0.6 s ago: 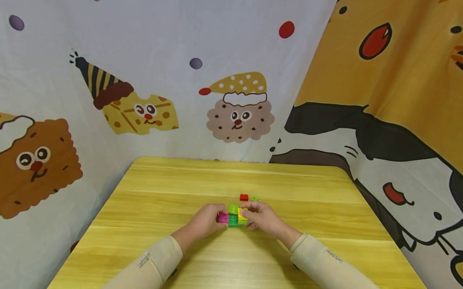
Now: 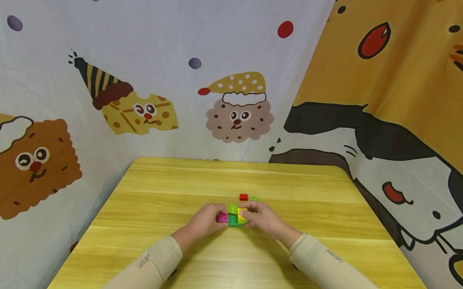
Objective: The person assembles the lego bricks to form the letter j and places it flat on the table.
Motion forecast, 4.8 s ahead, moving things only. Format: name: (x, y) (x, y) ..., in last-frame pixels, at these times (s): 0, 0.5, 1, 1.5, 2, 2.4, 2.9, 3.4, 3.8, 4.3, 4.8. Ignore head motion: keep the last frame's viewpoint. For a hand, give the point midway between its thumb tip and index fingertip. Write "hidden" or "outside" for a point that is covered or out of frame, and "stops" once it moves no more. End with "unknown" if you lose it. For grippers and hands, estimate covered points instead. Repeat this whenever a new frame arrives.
lime green square brick: (233, 209) (233, 209) (233, 209) (233, 209) (233, 209) (233, 209) (233, 209) (234, 209) (240, 207) (251, 213) (253, 214)
right hand: (241, 211) (241, 212) (241, 212) (241, 213) (241, 213) (241, 212) (237, 209) (239, 206) (247, 204) (255, 211) (256, 219)

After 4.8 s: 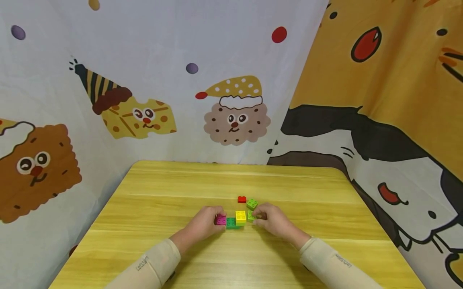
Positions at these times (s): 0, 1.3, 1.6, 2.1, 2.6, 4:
lime green square brick: (250, 216) (252, 215) (253, 210) (247, 208) (245, 211) (241, 212)
right hand: (254, 220) (253, 217) (254, 213) (248, 211) (245, 214) (241, 214)

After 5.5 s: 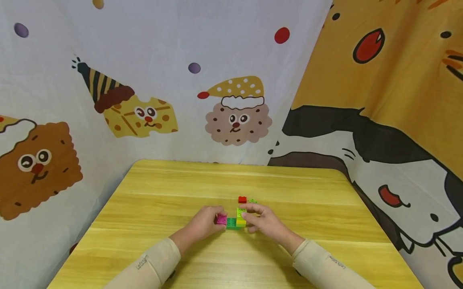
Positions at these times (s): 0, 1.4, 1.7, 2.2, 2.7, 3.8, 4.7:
right hand: (242, 212) (241, 212) (241, 212) (241, 212) (241, 212) (241, 212) (252, 204)

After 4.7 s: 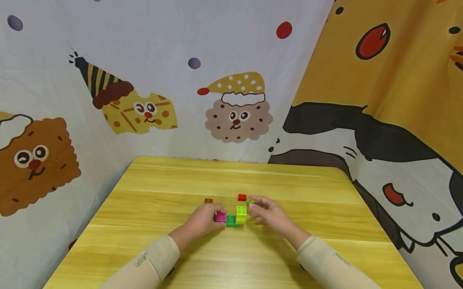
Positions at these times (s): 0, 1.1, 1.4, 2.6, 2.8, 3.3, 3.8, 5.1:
lime green square brick: (251, 201) (251, 201) (252, 202) (252, 202) (252, 202) (253, 202) (255, 197) (243, 206)
right hand: (251, 202) (257, 203) (255, 203) (253, 204) (253, 204) (256, 205) (256, 199) (243, 209)

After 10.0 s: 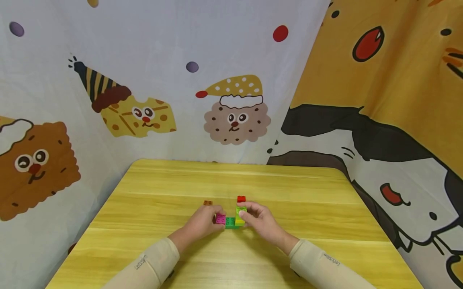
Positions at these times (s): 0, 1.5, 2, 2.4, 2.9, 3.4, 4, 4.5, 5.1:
brown brick: (208, 203) (208, 203) (208, 203) (207, 203) (211, 203) (235, 203) (258, 211) (259, 211) (256, 198)
right hand: (239, 210) (225, 196) (214, 202) (217, 203) (217, 203) (240, 206) (261, 216) (262, 211) (260, 196)

